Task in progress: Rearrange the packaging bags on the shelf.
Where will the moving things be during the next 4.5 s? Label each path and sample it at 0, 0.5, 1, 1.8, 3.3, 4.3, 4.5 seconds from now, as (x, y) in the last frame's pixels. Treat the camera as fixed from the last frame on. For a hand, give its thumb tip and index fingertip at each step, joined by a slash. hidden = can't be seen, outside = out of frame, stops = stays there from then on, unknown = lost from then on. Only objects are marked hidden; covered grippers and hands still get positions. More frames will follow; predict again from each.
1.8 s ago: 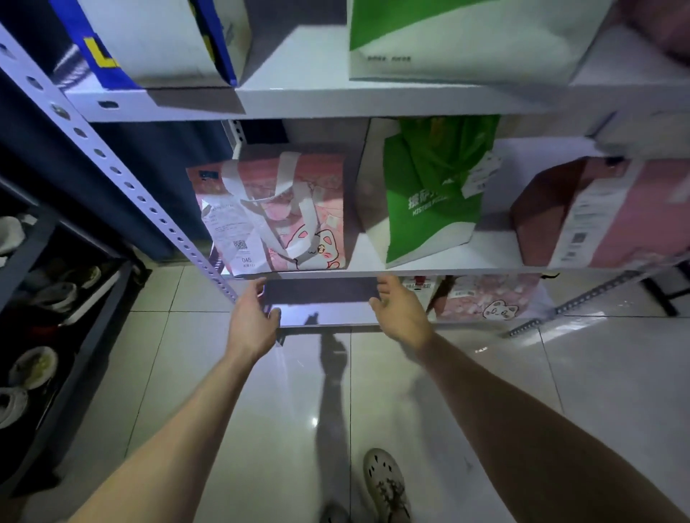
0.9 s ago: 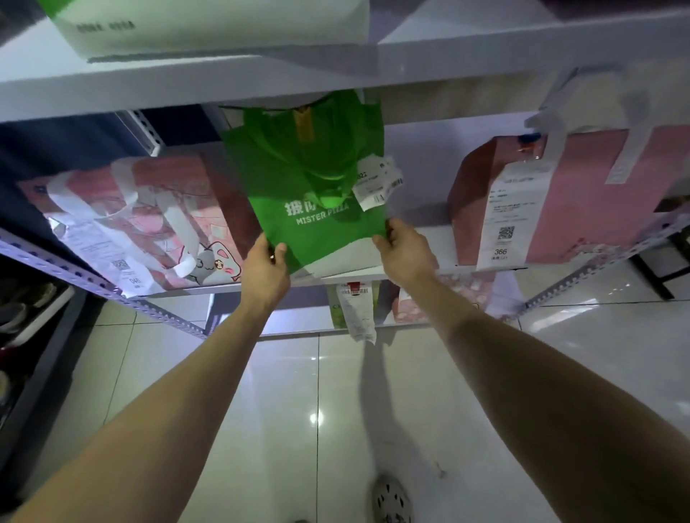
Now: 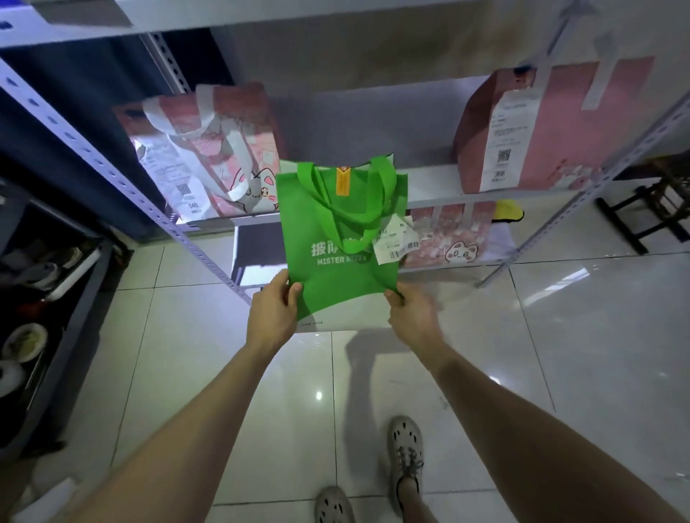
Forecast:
green Mister Pizza tote bag: (343, 246) (304, 302) (292, 282) (295, 252) (345, 251) stops
narrow light green bag with long receipt: (370, 248) (370, 248) (370, 248) (370, 248) (317, 308) (271, 261) (268, 252)
left hand: (293, 283)/(298, 278) (275, 337)/(280, 334) (271, 307)/(272, 305) (272, 268)/(272, 267) (310, 328)/(315, 310) (255, 270)/(258, 271) (254, 262)/(259, 265)
right hand: (393, 292)/(384, 293) (354, 329)/(346, 328) (334, 297)/(328, 299) (348, 273)/(350, 272) (333, 298)/(336, 306) (285, 275)/(280, 260) (286, 265)/(281, 249)

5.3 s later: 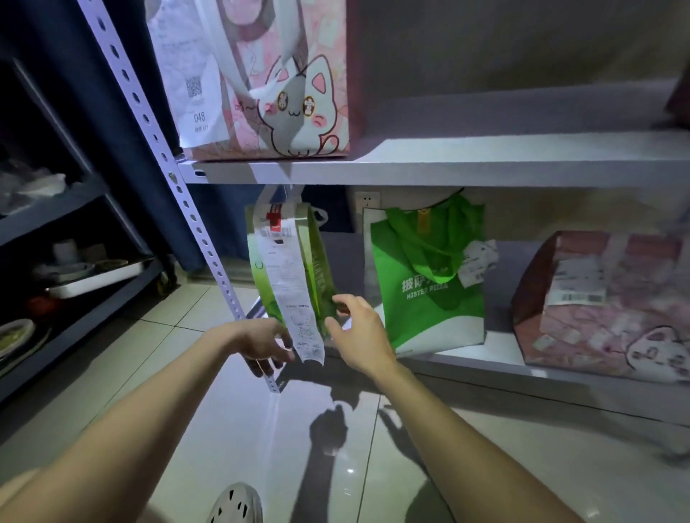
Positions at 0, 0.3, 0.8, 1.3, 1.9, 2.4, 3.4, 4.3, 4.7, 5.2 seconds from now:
green Mister Pizza tote bag: (429, 278) (429, 278) (443, 283) (458, 285) stops
narrow light green bag with long receipt: (289, 272) (289, 272) (289, 272) (289, 272) (289, 272) (289, 272) (302, 260) outside outside outside
left hand: (289, 355)/(288, 345) (384, 321)/(370, 301) (397, 298)/(406, 286) (395, 325)/(383, 331) (434, 319)/(423, 323) (272, 248)/(235, 235) (265, 189)/(270, 159) (491, 128)/(489, 73) (490, 156)/(488, 101) (493, 158)/(482, 99)
right hand: (329, 316)/(334, 298) (462, 302)/(477, 300) (488, 320)/(483, 324) (503, 346)/(505, 332) (507, 326)/(502, 329) (362, 306)/(361, 305) (341, 239)/(349, 256) (533, 126)/(570, 102) (525, 155)/(570, 124) (532, 160)/(577, 119)

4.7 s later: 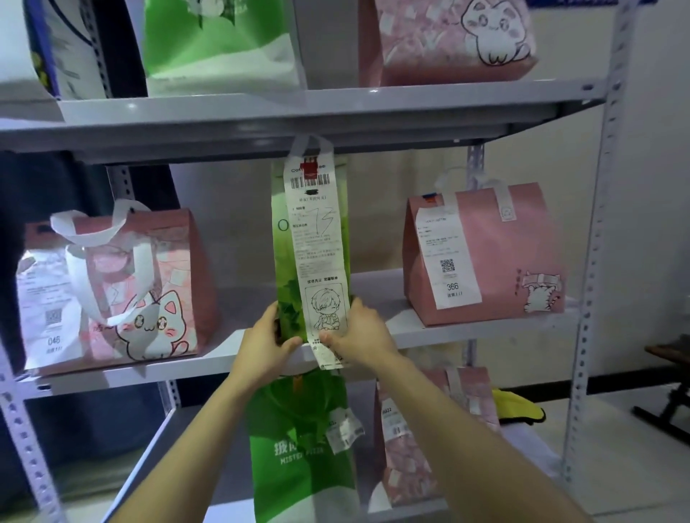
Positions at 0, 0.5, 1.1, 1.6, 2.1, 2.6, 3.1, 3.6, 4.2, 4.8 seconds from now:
narrow light green bag with long receipt: (313, 250) (313, 246) (313, 330) stops
pink patterned cat bag with small label: (431, 434) (431, 434) (431, 434) (431, 434) (431, 434) (448, 470) outside outside (150, 502) (148, 492)
left hand: (301, 338)/(293, 304) (302, 340)/(289, 303) (244, 391)/(242, 375) (267, 500)/(264, 469) (371, 520)/(365, 498) (393, 473)/(384, 466) outside/(367, 511) outside outside outside
right hand: (322, 335)/(345, 312) (323, 340)/(345, 311) (349, 404)/(355, 395) (327, 490)/(342, 466) (437, 463)/(460, 456) (509, 465)/(512, 477) (508, 490)/(513, 512) outside (224, 510)/(235, 482) (232, 509)/(245, 467)

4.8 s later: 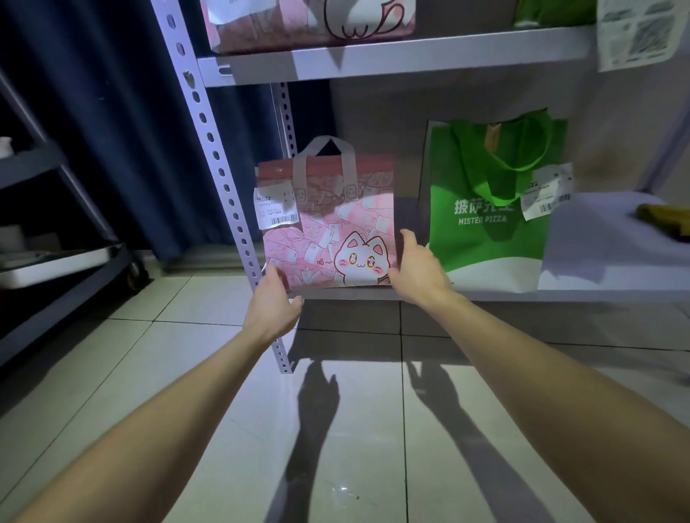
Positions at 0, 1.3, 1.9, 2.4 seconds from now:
green Mister Pizza tote bag: (491, 207) (501, 210) (536, 209) (536, 209)
pink patterned cat bag with small label: (329, 223) (350, 219) (350, 219) (332, 223)
left hand: (298, 298)/(285, 278) (464, 300)/(447, 256) (362, 254)/(352, 240) (312, 287)/(274, 242)
right hand: (394, 264)/(405, 232) (563, 273)/(552, 264) (443, 202)/(450, 208) (369, 263)/(395, 220)

